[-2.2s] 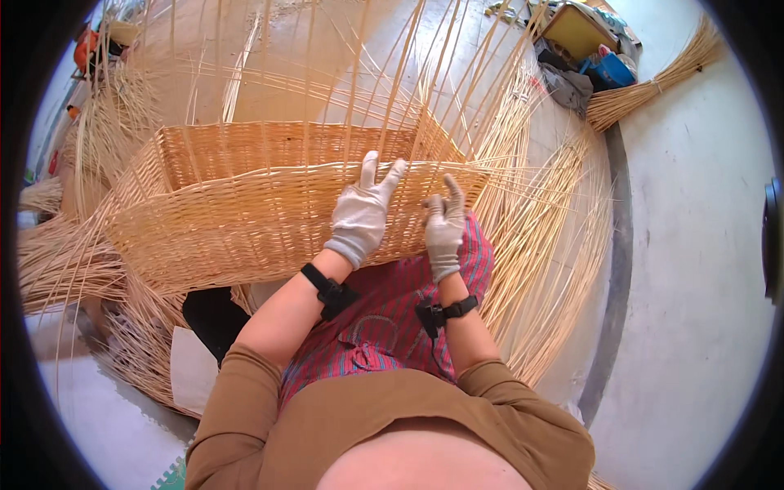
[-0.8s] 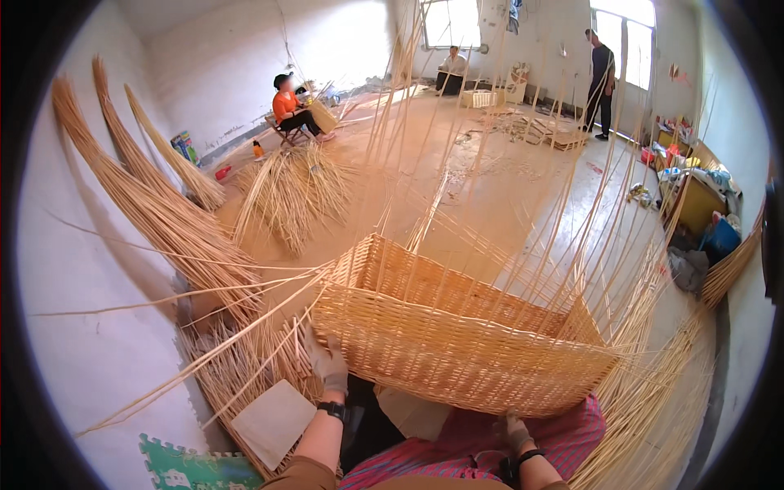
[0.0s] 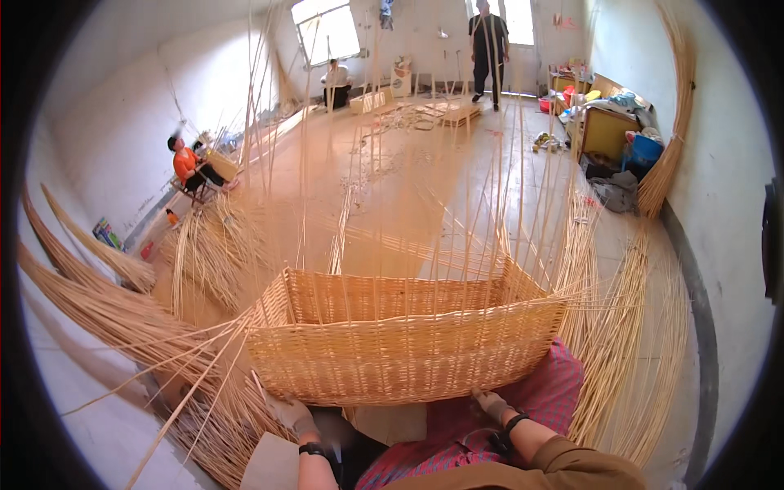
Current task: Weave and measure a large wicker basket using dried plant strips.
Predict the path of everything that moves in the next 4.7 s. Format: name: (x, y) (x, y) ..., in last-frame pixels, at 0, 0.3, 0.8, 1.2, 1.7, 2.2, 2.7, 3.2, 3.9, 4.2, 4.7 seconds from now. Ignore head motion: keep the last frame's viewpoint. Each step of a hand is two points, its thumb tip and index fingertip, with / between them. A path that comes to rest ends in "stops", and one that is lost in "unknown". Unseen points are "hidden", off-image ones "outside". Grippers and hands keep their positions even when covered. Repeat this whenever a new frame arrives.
right hand: (473, 388)/(477, 397) (469, 394)/(472, 398) (462, 413)/(467, 410) (464, 414)/(468, 412) (466, 415)/(469, 412) (470, 415)/(474, 412) (470, 415)/(473, 412) (471, 415)/(473, 413) (470, 414)/(474, 411) (465, 416)/(466, 412) (463, 417)/(465, 413)

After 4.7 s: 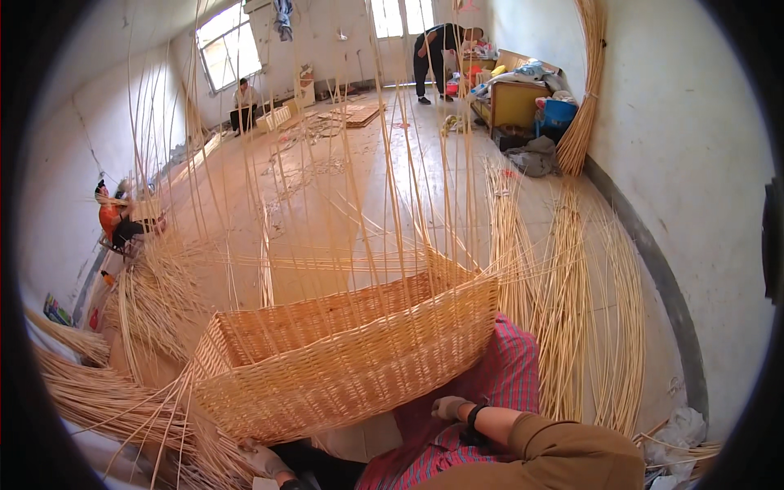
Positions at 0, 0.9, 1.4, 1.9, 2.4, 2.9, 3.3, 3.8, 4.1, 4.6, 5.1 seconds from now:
large rectangular wicker basket: (349, 358) (351, 357) (354, 356) (344, 358) (345, 359) (345, 357) (342, 357) (270, 380) (270, 378) (282, 367) (291, 366)
left hand: (244, 438)/(237, 445) (246, 439)/(237, 447) (248, 441)/(238, 444) (260, 444)/(243, 445) (258, 444)/(241, 446) (259, 444)/(242, 446) (261, 444)/(244, 446) (182, 394)/(176, 390) (192, 392)/(190, 390) (189, 382)/(188, 370) (201, 376)/(193, 366)
right hand: (432, 414)/(433, 409) (433, 414)/(433, 410) (425, 414)/(426, 409) (427, 409)/(417, 400) (461, 130)/(462, 120) (482, 138)/(467, 100) (426, 135)/(424, 118) (265, 440)/(262, 435) (206, 442)/(190, 429) (221, 435)/(219, 429) (244, 353)/(244, 343)

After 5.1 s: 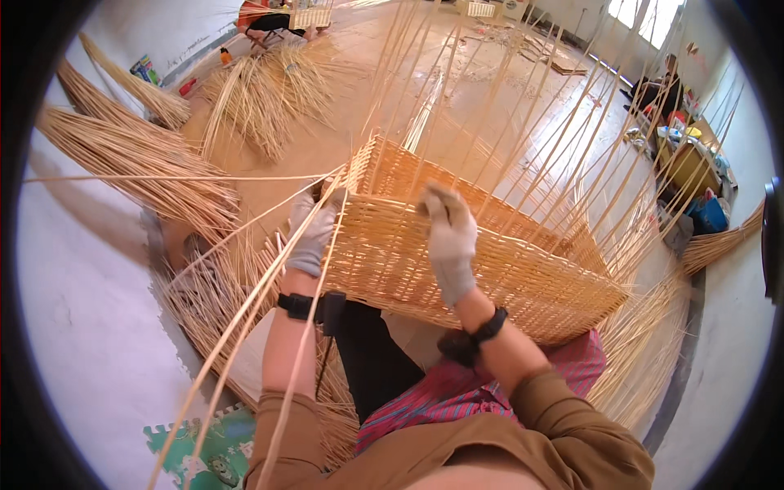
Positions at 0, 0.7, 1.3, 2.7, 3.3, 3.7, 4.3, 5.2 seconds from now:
large rectangular wicker basket: (472, 249) (504, 271) (509, 263) (471, 251) (470, 251) (461, 250) (471, 251) (461, 258)
left hand: (346, 192)/(338, 176) (374, 208)/(358, 192) (422, 193)/(415, 204) (558, 278)/(581, 260) (336, 184)/(327, 177) (322, 199)/(319, 186) (344, 194)/(327, 168) (414, 228)/(431, 185)
right hand: (427, 201)/(428, 190) (466, 235)/(460, 227) (467, 130)/(468, 118) (604, 278)/(613, 259) (399, 312)/(386, 301) (321, 308)/(305, 289) (454, 213)/(438, 209) (493, 215)/(495, 202)

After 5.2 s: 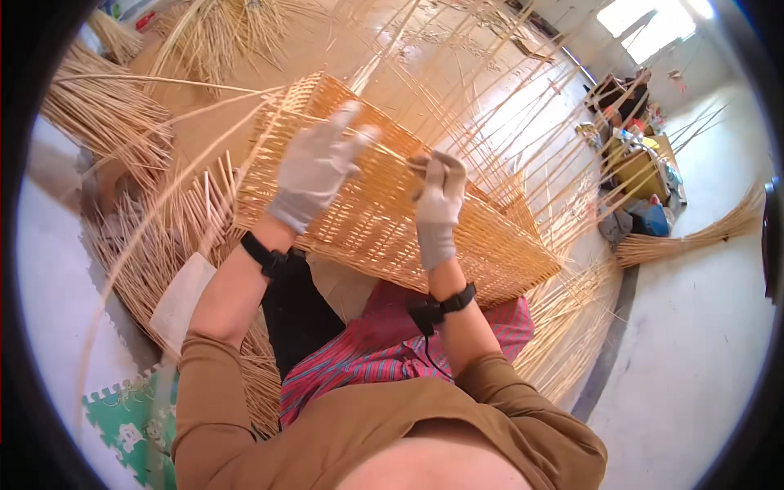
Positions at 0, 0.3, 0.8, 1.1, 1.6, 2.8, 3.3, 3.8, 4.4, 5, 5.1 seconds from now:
large rectangular wicker basket: (392, 202) (402, 198) (420, 206) (411, 208) (405, 191) stops
left hand: (346, 166)/(371, 121) (368, 171)/(401, 142) (441, 195)/(469, 180) (471, 220)/(498, 204) (275, 127)/(261, 114) (259, 115)/(268, 104) (282, 106)/(276, 99) (290, 121)/(274, 112) (381, 172)/(411, 142) (270, 120)/(262, 112) (256, 113)/(256, 102)
right hand: (432, 162)/(436, 150) (484, 149)/(514, 136) (523, 205)/(537, 196) (539, 207)/(549, 196) (354, 237)/(343, 224) (253, 167)/(250, 157) (339, 67)/(348, 30) (409, 162)/(405, 153) (455, 167)/(473, 150) (322, 221)/(313, 193) (257, 193)/(249, 157)

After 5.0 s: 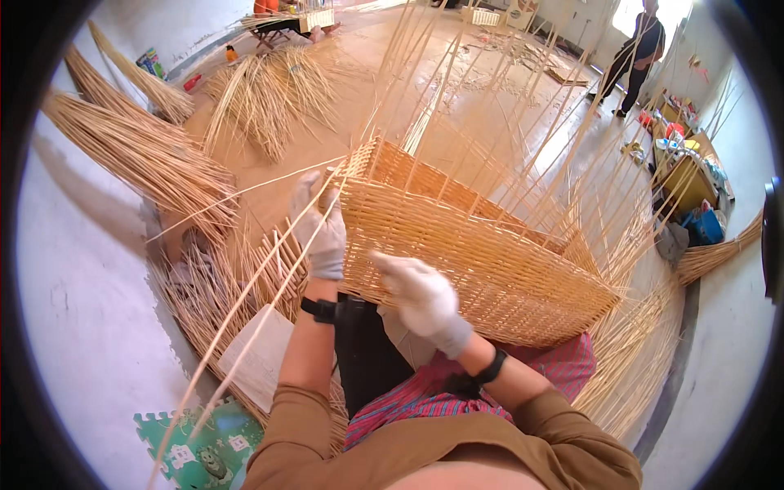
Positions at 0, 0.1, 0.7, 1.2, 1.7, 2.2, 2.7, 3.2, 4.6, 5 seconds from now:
large rectangular wicker basket: (466, 251) (466, 250) (460, 239) (458, 253) (454, 251) (441, 251) (441, 245) (467, 236) (456, 247) (449, 240)
left hand: (338, 190)/(329, 183) (324, 184)/(322, 174) (311, 170)/(326, 170) (313, 158)/(318, 160) (341, 178)/(339, 163) (353, 193)/(358, 168) (378, 204)/(396, 174) (337, 178)/(339, 164) (350, 170)/(343, 163) (351, 165)/(345, 162)
right hand: (392, 278)/(384, 255) (335, 256)/(325, 227) (275, 224)/(285, 218) (266, 120)/(250, 117) (317, 107)/(312, 108) (440, 208)/(432, 203) (462, 178)/(467, 158) (286, 195)/(283, 185) (395, 166)/(395, 153) (422, 177)/(428, 148)

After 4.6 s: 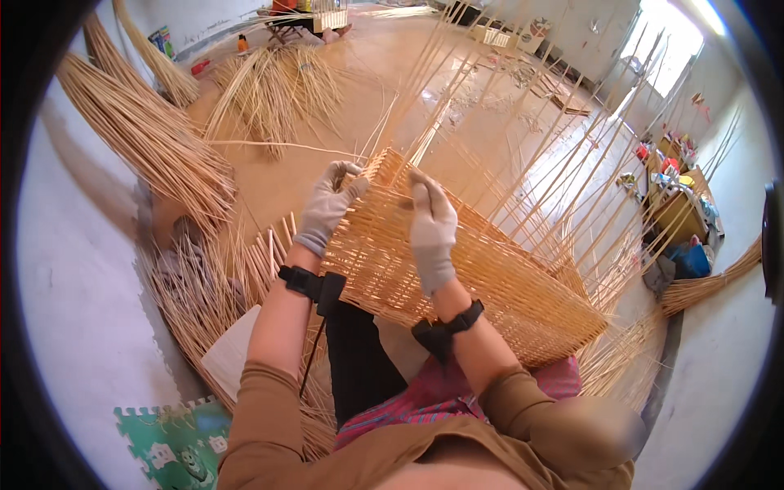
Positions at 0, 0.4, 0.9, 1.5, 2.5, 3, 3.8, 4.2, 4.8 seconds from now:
large rectangular wicker basket: (459, 267) (452, 260) (449, 260) (470, 281) (514, 253) (508, 270) (496, 261) stops
left hand: (368, 181)/(360, 173) (368, 176)/(361, 172) (351, 188)/(360, 170) (337, 168)/(334, 152) (349, 244)/(343, 207) (372, 280)/(351, 244) (412, 314)/(403, 291) stops
right hand: (415, 183)/(414, 169) (439, 197)/(448, 169) (371, 212)/(401, 178) (487, 355)/(483, 348) (540, 357)/(543, 348) (539, 356)/(541, 352) (459, 379)/(459, 374) (452, 378)/(452, 373) (439, 379)/(438, 375)

